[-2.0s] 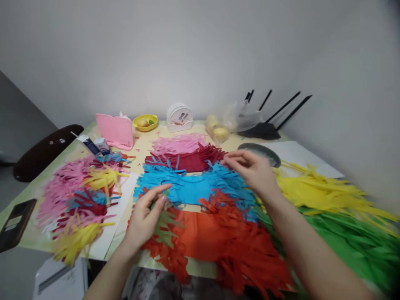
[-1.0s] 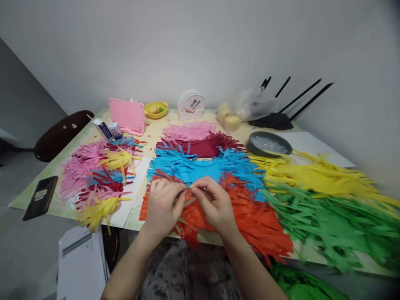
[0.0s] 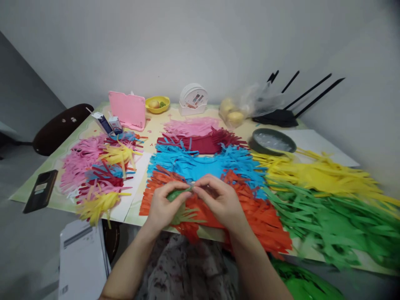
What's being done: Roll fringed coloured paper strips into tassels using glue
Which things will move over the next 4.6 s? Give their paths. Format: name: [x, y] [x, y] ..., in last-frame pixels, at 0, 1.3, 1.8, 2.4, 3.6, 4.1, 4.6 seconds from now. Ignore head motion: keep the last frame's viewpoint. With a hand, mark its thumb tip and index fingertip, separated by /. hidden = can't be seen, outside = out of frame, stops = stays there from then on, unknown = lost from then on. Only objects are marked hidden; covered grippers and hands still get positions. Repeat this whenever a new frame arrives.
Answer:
green paper tassel: [179, 205] [103, 148] hidden hidden hidden [116, 153] [116, 153]
green fringed paper strip: hidden hidden hidden [361, 219] [378, 208] [349, 165] [225, 146]
left hand: [189, 192]/[189, 188] [146, 141]/[141, 144] outside/[394, 248] [362, 229]/[352, 224] outside [321, 146]/[321, 146] [195, 147]/[196, 146]
right hand: [195, 188]/[194, 192] [297, 222]/[287, 218] [372, 243]/[354, 225] [391, 238]/[377, 236] [367, 223]/[354, 210] unknown

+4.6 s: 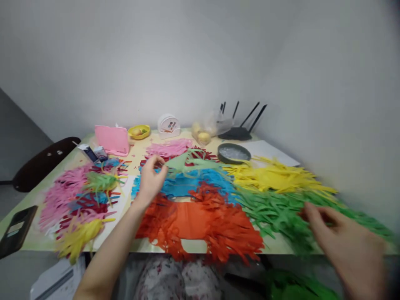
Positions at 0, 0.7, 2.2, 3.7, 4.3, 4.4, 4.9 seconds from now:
green fringed paper strip: [184, 163] [171, 188] [169, 195] [175, 202] stops
left hand: [163, 167]/[164, 166] [152, 189]/[160, 186] [140, 205]/[159, 210] [169, 201]/[153, 205] [169, 200]/[154, 206] [168, 199]/[156, 205] [161, 198]/[165, 195]
right hand: [306, 208]/[296, 211] [192, 186]/[178, 182] [175, 195]/[180, 197] [182, 195]/[193, 203] [179, 202]/[181, 198] [179, 201]/[188, 203] [187, 195]/[185, 196]

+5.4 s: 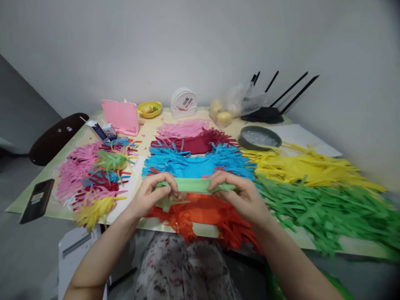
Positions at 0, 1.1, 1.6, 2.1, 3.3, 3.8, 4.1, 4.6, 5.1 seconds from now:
green fringed paper strip: [192, 185] [193, 185] [192, 189] [192, 185] [189, 193] [189, 192] [189, 191] [187, 193] [183, 191]
left hand: [174, 187]/[176, 193] [176, 187]/[177, 190] [179, 189]/[178, 191] [179, 189]/[183, 189] [179, 194]/[180, 194] [179, 198]/[176, 198] [179, 195]/[174, 201] [180, 191]/[186, 190] [177, 188]/[183, 187]
right hand: [215, 189]/[210, 193] [212, 187]/[208, 192] [206, 188]/[204, 189] [206, 187]/[202, 190] [203, 195]/[196, 194] [201, 196]/[203, 199] [202, 192]/[204, 194] [201, 208]/[189, 196] [179, 197]/[180, 202]

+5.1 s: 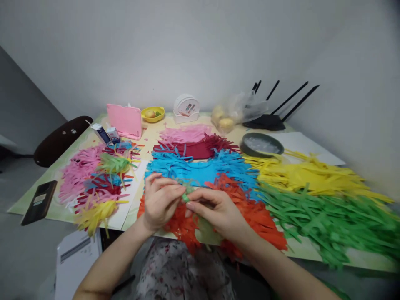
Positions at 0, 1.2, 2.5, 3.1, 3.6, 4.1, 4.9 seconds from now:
green fringed paper strip: [187, 197] [173, 188] [181, 194] [175, 198] [176, 201] stops
left hand: [181, 193]/[187, 192] [180, 156]/[180, 158] [188, 174]/[188, 175] [180, 190]/[182, 191] [182, 192]/[185, 194] [180, 193]/[181, 192] [176, 194]/[174, 194]
right hand: [184, 202]/[184, 207] [245, 144]/[247, 142] [209, 165]/[207, 164] [187, 186]/[186, 188] [187, 190]/[185, 191] [184, 190]/[183, 190] [184, 187]/[185, 194]

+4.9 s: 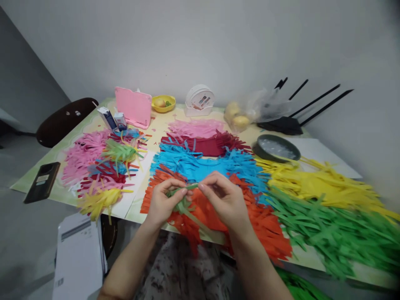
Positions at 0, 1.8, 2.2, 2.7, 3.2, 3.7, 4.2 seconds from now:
green fringed paper strip: [181, 198] [110, 194] stops
right hand: [199, 184]/[199, 191] outside outside unknown

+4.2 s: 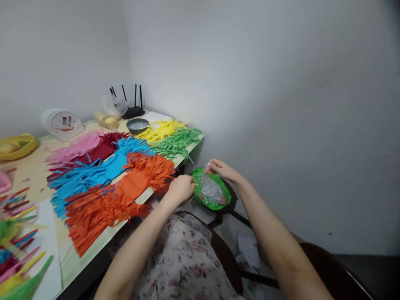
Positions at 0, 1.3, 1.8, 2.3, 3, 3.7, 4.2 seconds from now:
thin white ribbon: [201, 177] [191, 106] [175, 158] [153, 233] [151, 191] [135, 191] [135, 199]
left hand: [194, 185]/[197, 186] [207, 87]/[208, 86] unknown
right hand: [206, 166]/[208, 168] [227, 143]/[218, 148] [240, 139]/[239, 141] [188, 222]/[186, 229] [157, 151]/[156, 156] [152, 141]/[152, 143] [134, 196]/[135, 198]

